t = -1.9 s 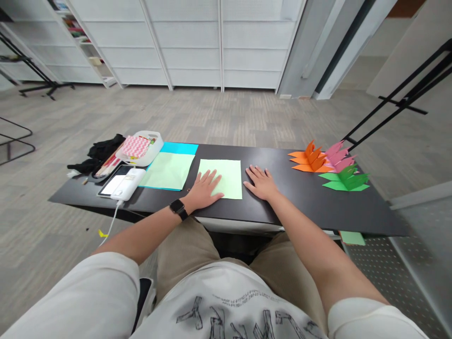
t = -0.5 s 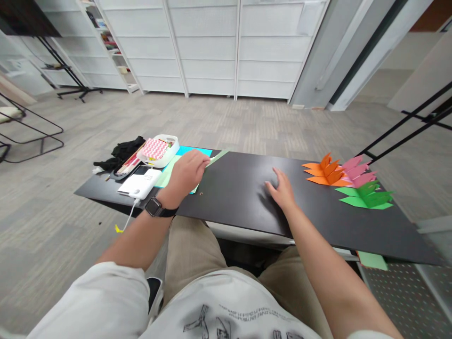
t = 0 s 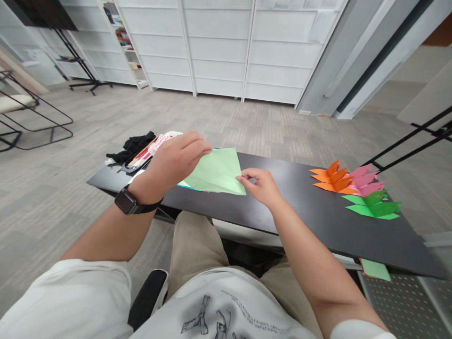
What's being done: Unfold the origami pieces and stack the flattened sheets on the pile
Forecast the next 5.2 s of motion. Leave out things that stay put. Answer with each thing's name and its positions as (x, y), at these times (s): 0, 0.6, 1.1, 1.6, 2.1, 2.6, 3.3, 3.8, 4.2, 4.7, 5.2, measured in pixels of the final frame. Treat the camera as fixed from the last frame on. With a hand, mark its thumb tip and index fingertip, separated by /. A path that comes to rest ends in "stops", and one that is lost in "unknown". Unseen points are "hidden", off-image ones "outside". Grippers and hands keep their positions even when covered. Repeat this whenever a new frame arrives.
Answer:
light green paper sheet: (215, 172) (194, 164) (192, 171) stops
left hand: (209, 152)/(211, 154) (187, 163)/(187, 155) (201, 176)/(198, 167) (199, 176)/(196, 168) (199, 176)/(196, 168) (196, 177)/(195, 168) stops
right hand: (238, 177)/(238, 182) (210, 171)/(212, 174) (210, 177)/(212, 170) (210, 179)/(207, 176) (211, 178)/(208, 175) (217, 173)/(218, 166) (209, 166)/(211, 163) (210, 172)/(212, 168) stops

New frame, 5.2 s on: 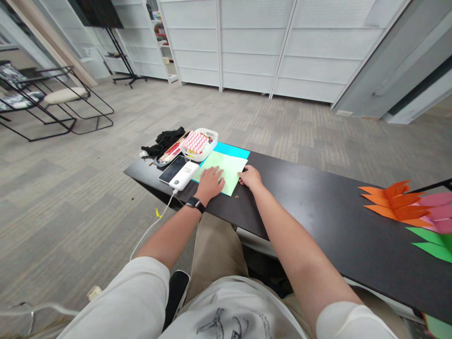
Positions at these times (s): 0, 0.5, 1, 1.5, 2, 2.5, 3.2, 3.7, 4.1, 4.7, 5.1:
orange origami piece: (397, 208) (397, 208) (397, 208) (397, 208) (396, 206) (394, 205) (299, 183) (300, 190) (302, 193) (303, 183) (302, 174)
left hand: (222, 179)/(224, 171) (222, 179)/(224, 171) (222, 175)/(224, 170) (290, 191)/(293, 191) (288, 182)/(289, 181) (294, 180)/(294, 180) (305, 179)/(298, 181) (309, 185)/(300, 187) (308, 187)/(300, 189) (304, 180)/(299, 181) (300, 177)/(293, 172)
right hand: (238, 174)/(240, 169) (249, 176)/(253, 169) (325, 201)/(323, 196) (386, 210)/(378, 203) (401, 217)/(405, 211) (405, 214)/(406, 203) (315, 176)/(316, 172) (318, 175)/(312, 175) (318, 175)/(313, 180) (312, 178)/(311, 172) (305, 180)/(304, 183)

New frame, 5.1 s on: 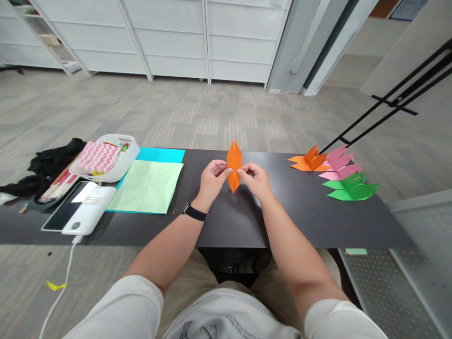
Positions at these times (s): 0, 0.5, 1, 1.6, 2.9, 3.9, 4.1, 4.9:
left hand: (232, 170)/(227, 165) (230, 169)/(228, 170) (234, 172)/(231, 168) (233, 171)/(228, 165) (234, 172)/(232, 169) (232, 172)/(232, 172) stops
right hand: (237, 171)/(239, 174) (234, 173)/(234, 172) (234, 175)/(236, 173) (237, 169)/(236, 171) (239, 172)/(237, 170) (239, 170)/(237, 169) (236, 175)/(235, 168) (245, 177)/(240, 172)

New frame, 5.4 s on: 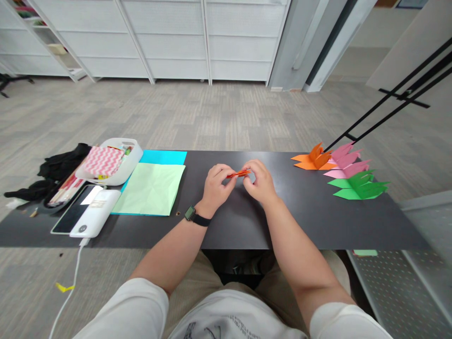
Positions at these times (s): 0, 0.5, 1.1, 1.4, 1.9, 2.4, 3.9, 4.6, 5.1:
left hand: (236, 175)/(235, 177) (236, 173)/(235, 172) (231, 174)/(235, 171) (231, 176)/(239, 171) (234, 177)/(238, 172) (228, 170)/(228, 170) (234, 173)/(229, 164) (235, 173)/(232, 165) (236, 176)/(233, 161)
right hand: (247, 178)/(242, 174) (244, 171)/(241, 173) (245, 171)/(242, 173) (247, 169)/(244, 171) (248, 168)/(246, 168) (243, 171)/(243, 170) stops

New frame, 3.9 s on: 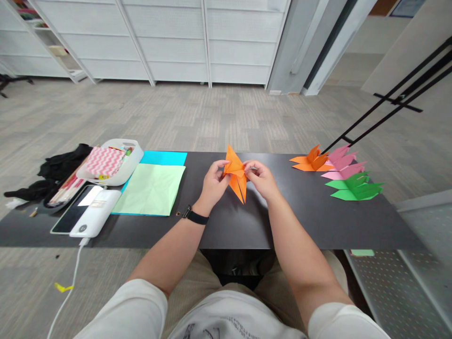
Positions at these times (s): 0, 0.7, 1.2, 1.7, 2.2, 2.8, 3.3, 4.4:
orange origami piece: (236, 173) (235, 172) (235, 170) (236, 174) (235, 173) (234, 175) (235, 171) (225, 164)
left hand: (233, 173)/(229, 165) (234, 174)/(231, 166) (235, 176)/(233, 162) (232, 175)/(233, 173) (233, 174)/(230, 175) (228, 170)/(227, 176) (230, 172)/(224, 166) (217, 164)/(220, 165)
right hand: (244, 172)/(246, 172) (243, 171)/(242, 167) (242, 173)/(245, 174) (241, 173)/(245, 171) (239, 173)/(242, 173) (235, 176)/(233, 176) (240, 172)/(234, 165) (243, 169)/(237, 166)

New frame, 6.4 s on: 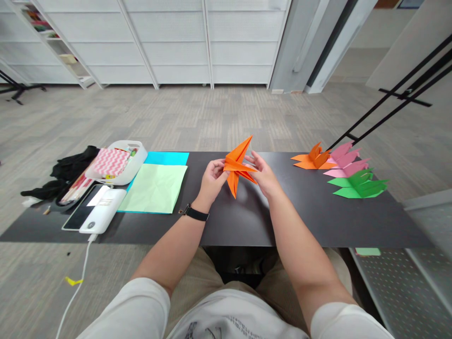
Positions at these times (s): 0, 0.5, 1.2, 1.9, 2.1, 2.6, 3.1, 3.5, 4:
orange origami piece: (237, 166) (240, 169) (241, 160) (245, 163) (238, 165) (237, 169) (242, 166) (244, 171) (244, 175)
left hand: (230, 171)/(223, 168) (233, 175)/(227, 170) (221, 165)/(218, 166) (240, 187)/(232, 166) (238, 178)/(222, 165) (227, 171)/(218, 166) (225, 168)/(223, 165) (222, 167)/(221, 166) (210, 159)/(213, 165)
right hand: (244, 166)/(250, 150) (238, 175)/(246, 156) (253, 161)/(254, 165) (256, 161)/(255, 160) (245, 166)/(245, 163) (252, 160)/(249, 161) (260, 159)/(261, 161) (262, 162)/(262, 164) (262, 167)/(260, 167)

